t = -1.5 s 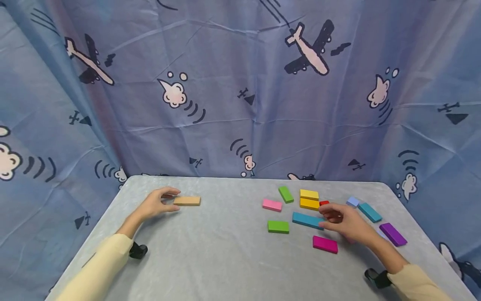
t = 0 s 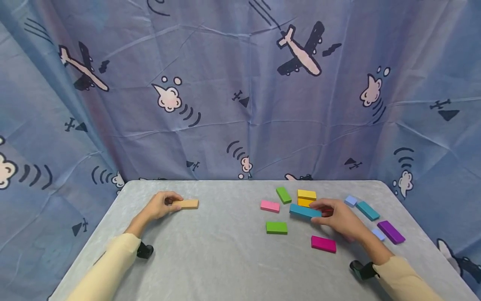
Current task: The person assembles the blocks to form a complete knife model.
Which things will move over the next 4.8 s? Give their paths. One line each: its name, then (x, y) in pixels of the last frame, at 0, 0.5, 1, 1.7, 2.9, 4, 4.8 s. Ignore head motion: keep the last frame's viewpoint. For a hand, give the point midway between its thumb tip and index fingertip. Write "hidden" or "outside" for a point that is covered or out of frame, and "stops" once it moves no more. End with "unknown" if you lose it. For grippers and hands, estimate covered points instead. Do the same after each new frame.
long blue block: (306, 212) (284, 209) (262, 207) (248, 203) (214, 204) stops
right hand: (317, 213) (296, 210) (275, 207) (260, 203) (226, 204) (222, 204) (231, 199)

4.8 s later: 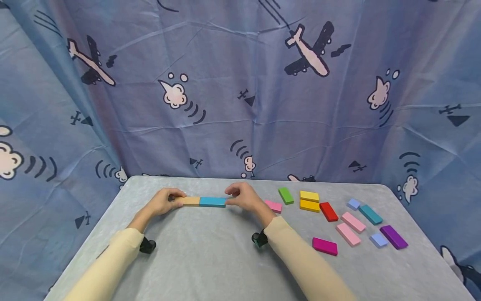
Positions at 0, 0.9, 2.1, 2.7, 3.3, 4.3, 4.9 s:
short bright pink block: (273, 207) (273, 207) (272, 206) (271, 206) (265, 202) (246, 202) (237, 202)
right hand: (233, 198) (278, 197) (278, 205) (278, 205) (272, 200) (254, 201) (245, 202)

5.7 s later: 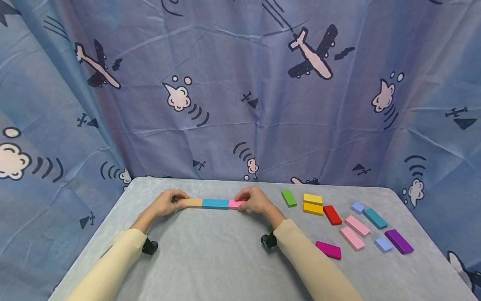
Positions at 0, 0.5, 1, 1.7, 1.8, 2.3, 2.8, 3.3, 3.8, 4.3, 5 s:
green block: (273, 230) (273, 230) (273, 230) (273, 230) (273, 230) (273, 230) (273, 230) (279, 231) (282, 224) (283, 218) (273, 210)
right hand: (245, 204) (245, 205) (254, 199) (277, 203) (280, 204) (291, 216) (290, 232) (291, 232) (292, 225) (294, 219) (284, 210)

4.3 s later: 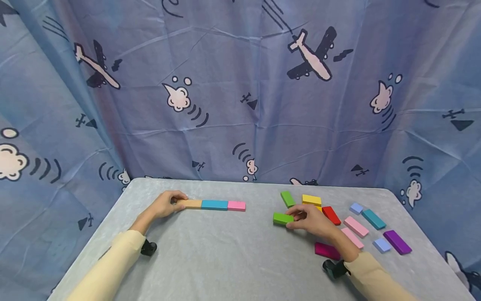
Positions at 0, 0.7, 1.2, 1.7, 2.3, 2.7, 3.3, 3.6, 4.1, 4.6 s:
green block: (283, 219) (273, 210) (264, 209) (260, 207) (256, 206) stops
right hand: (293, 220) (283, 210) (274, 209) (270, 207) (266, 207) (265, 208) (268, 207) (279, 205) (297, 207) (310, 217)

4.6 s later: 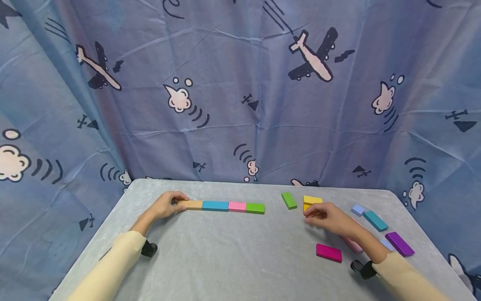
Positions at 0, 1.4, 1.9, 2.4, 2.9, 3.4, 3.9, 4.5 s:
magenta block: (328, 253) (329, 252) (326, 250) (314, 237) (302, 225) (289, 215) (283, 210) (276, 210)
right hand: (312, 218) (332, 251) (329, 249) (317, 237) (306, 226) (295, 215) (288, 210) (281, 210)

